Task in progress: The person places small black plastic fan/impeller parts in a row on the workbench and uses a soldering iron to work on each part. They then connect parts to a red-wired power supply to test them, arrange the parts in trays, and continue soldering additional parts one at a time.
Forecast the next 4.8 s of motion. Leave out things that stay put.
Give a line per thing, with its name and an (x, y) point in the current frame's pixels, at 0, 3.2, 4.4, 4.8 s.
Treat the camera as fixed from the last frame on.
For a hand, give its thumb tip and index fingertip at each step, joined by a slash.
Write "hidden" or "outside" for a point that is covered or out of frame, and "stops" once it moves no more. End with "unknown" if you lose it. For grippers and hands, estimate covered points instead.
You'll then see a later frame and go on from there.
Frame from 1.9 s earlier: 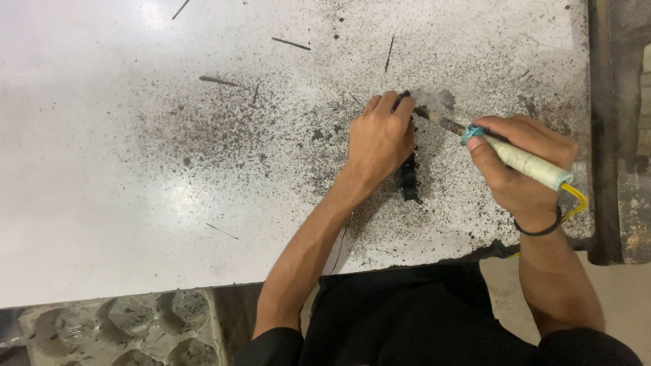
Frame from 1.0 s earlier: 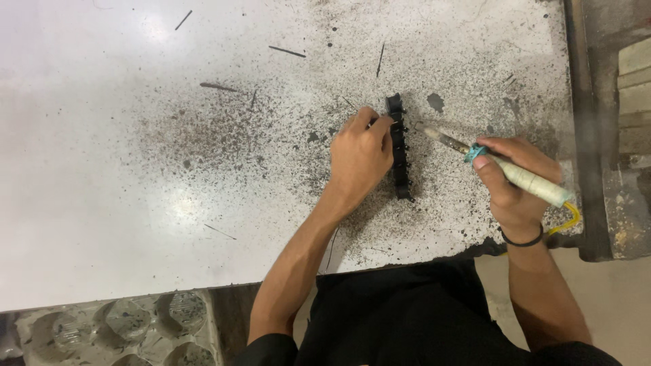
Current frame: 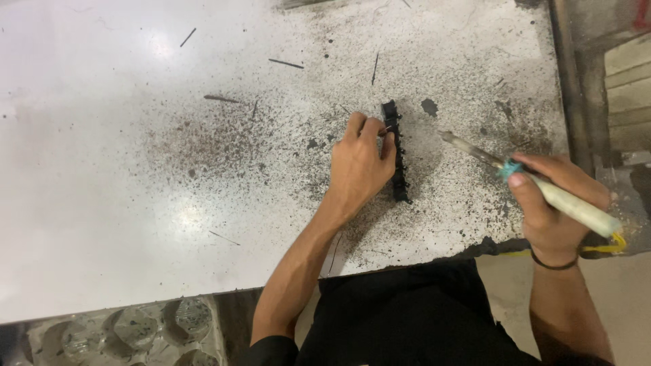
soldering iron: (539, 186) outside stops
test probes with red leads: hidden outside (647, 265) (511, 190)
length of solder wire: (390, 128) hidden (465, 291) hidden
left hand: (387, 135)/(381, 134) (549, 308)/(584, 327) (438, 284)/(457, 284) (322, 226)/(329, 217)
right hand: (515, 170)/(519, 161) (610, 220)/(623, 200) outside (504, 196)/(494, 180)

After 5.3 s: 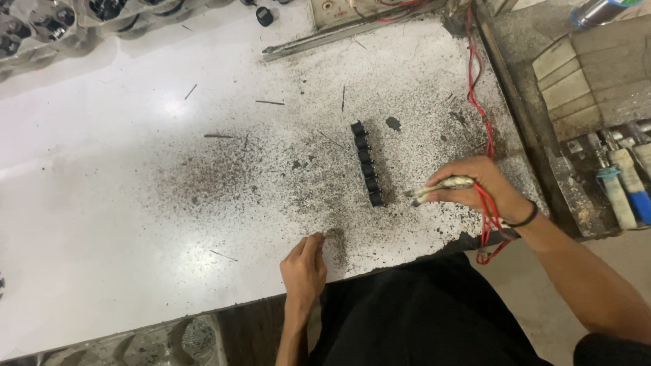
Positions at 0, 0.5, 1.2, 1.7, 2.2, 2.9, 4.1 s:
test probes with red leads: (446, 185) (422, 185) (416, 176) (411, 159) (412, 141) (404, 129) (424, 97)
right hand: (432, 199)/(427, 185) (408, 196)/(407, 185) (403, 186)/(402, 173) (399, 169)/(398, 157) (400, 155)/(401, 143) (391, 141)/(391, 127) (417, 112)/(413, 100)

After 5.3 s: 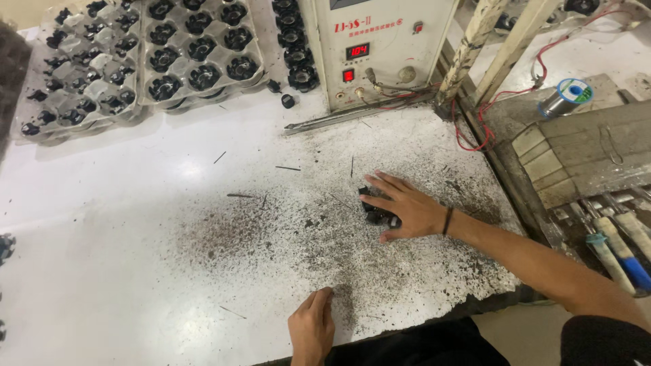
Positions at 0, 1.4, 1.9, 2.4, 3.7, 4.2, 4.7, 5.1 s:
length of solder wire: hidden (262, 308) (220, 319) (245, 281) (361, 279) outside (238, 353) (313, 274)
left hand: (328, 299)/(330, 291) (285, 300)/(264, 291) outside (254, 337)/(273, 335) (289, 351)/(297, 365) outside outside outside
right hand: (381, 240)/(364, 199) (277, 291)/(272, 291) (240, 219)/(237, 227) (254, 189)/(247, 190) (368, 234)/(363, 232) (387, 230)/(381, 227) (392, 237)/(386, 234) (381, 235)/(377, 230)

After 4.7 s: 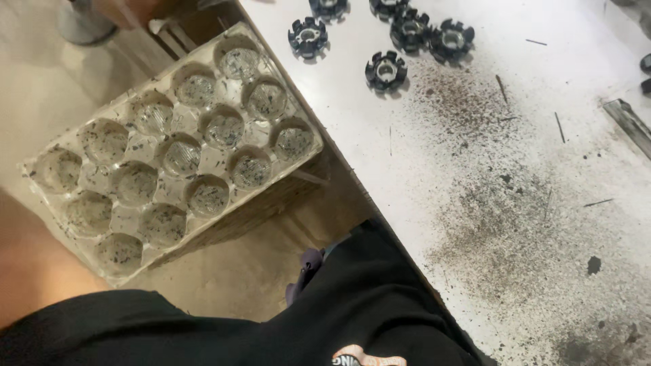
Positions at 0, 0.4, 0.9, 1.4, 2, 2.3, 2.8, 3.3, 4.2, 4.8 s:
length of solder wire: (388, 177) (462, 214) (411, 174) (437, 160) (407, 166) stops
round black stator: hidden hidden hidden hidden hidden hidden hidden (597, 275) (551, 321) outside
round black stator: (452, 41) (452, 41) (452, 41) (452, 41) (541, 57) (513, 15) (578, 77) (625, 219) (636, 287) (635, 295)
round black stator: (411, 30) (411, 30) (411, 30) (411, 30) (411, 30) (494, 50) (528, 115) (544, 210) stops
round black stator: hidden (441, 34) (441, 34) (441, 34) (441, 34) (441, 34) (466, 108) (529, 176) (515, 182) (515, 182)
round black stator: (386, 71) (386, 71) (386, 71) (386, 71) (386, 71) (386, 71) (447, 104) (506, 136) (501, 147) (501, 147)
round black stator: hidden (414, 6) (414, 6) (414, 6) (414, 6) (387, 42) (401, 63) (483, 114) (469, 120) (469, 120)
round black stator: hidden hidden hidden hidden (400, 29) (400, 29) (458, 58) (501, 75) stops
round black stator: hidden hidden hidden hidden (357, 19) (357, 18) (418, 35) (461, 67) stops
left hand: (167, 41)/(129, 79) (327, 195)/(321, 192) (358, 183)/(353, 179) (359, 167)/(361, 164) (366, 171)/(315, 130) (385, 67)/(357, 17) (463, 98)/(433, 57) (530, 158)/(515, 107) (511, 298)/(533, 312) outside
right hand: (543, 286)/(538, 277) (552, 277)/(549, 268) (467, 167)/(479, 177) (510, 153)/(527, 165) (465, 96)/(490, 52) (451, 63)/(471, 21) (524, 108)/(551, 65) outside (604, 281)/(612, 286) (595, 297)/(628, 297)

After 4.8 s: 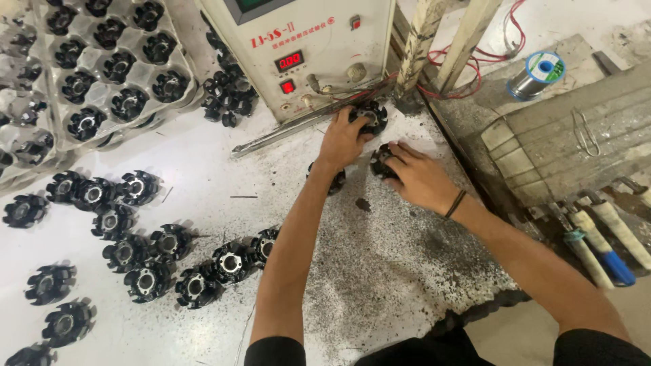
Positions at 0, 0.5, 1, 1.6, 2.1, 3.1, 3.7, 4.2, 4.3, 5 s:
round black stator: (387, 161) (383, 147) stops
round black stator: (328, 178) (355, 190) (400, 192) (399, 180) (404, 183) stops
round black stator: (267, 247) (267, 247) (267, 247) (308, 243) (419, 237) (423, 221) stops
round black stator: (231, 261) (231, 261) (231, 261) (231, 261) (231, 261) (227, 256) (449, 287) (446, 267) stops
round black stator: (196, 287) (196, 287) (196, 287) (196, 287) (196, 287) (189, 285) (195, 283) (195, 283) (195, 283) (305, 161)
round black stator: (170, 242) (170, 242) (170, 242) (170, 242) (170, 242) (170, 242) (170, 242) (170, 242) (170, 242) (219, 227)
left hand: (372, 137)/(371, 118) (371, 208)/(362, 175) (388, 162)/(383, 143) (322, 241)/(322, 218) (384, 170)/(382, 151) (255, 248)/(226, 247) (420, 276)/(429, 251) (351, 242)/(336, 216) (274, 248)/(247, 237) (252, 228)/(237, 222)
right hand: (387, 186)/(389, 164) (386, 171)/(391, 154) (402, 221)/(405, 197) (398, 203)/(409, 184) (423, 264)/(425, 238) (425, 252)/(437, 226) (449, 297)/(446, 272) (443, 287)/(454, 266) (444, 277)/(456, 254) (319, 183)/(323, 164)

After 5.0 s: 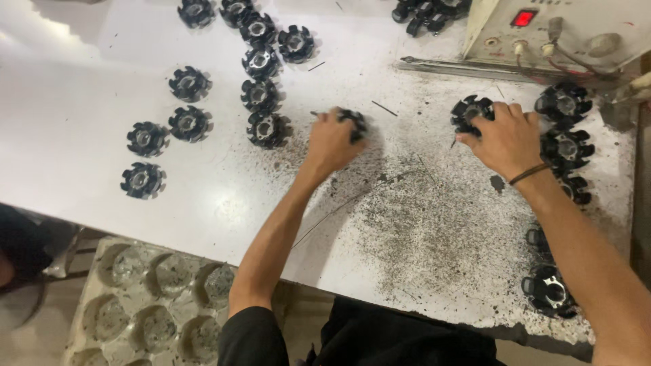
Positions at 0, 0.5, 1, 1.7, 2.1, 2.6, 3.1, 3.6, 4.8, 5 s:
round black stator: (473, 114) (501, 169) (513, 140) stops
round black stator: (349, 126) (488, 108) (513, 101) (508, 98) stops
round black stator: (236, 10) (236, 10) (236, 10) (236, 10) (235, 8) (389, 82) (389, 82) (397, 76) (486, 179) (487, 183)
round black stator: (195, 12) (195, 12) (195, 12) (195, 12) (201, 11) (342, 106) (342, 106) (358, 115) (473, 263) (477, 262)
round black stator: (188, 83) (188, 83) (188, 83) (188, 83) (188, 83) (188, 83) (188, 83) (250, 81) (335, 95) (335, 95)
round black stator: (189, 123) (189, 123) (189, 123) (189, 123) (189, 123) (189, 123) (185, 121) (277, 109) (317, 132) (317, 132)
round black stator: (148, 138) (148, 138) (148, 138) (148, 138) (148, 138) (148, 138) (142, 123) (212, 102) (299, 106) (299, 106)
round black stator: (142, 180) (142, 180) (142, 180) (142, 180) (142, 180) (142, 180) (141, 159) (206, 142) (279, 148) (279, 148)
left hand: (366, 147)/(354, 134) (483, 132)/(488, 111) (491, 116)/(496, 82) (222, 19)/outside (257, 9)/outside (242, 78)/(218, 54) (196, 103)/(162, 73) (281, 108)/(253, 71) (450, 270)/(470, 255) (485, 175)/(496, 157)
right hand: (456, 145)/(471, 130) (478, 188)/(496, 162) (471, 175)/(497, 154) (345, 220)/(327, 177) (346, 222)/(330, 182) (342, 216)/(326, 176) (341, 213)/(323, 175) (343, 117)/(344, 79) (490, 217)/(501, 192) (488, 220)/(502, 197)

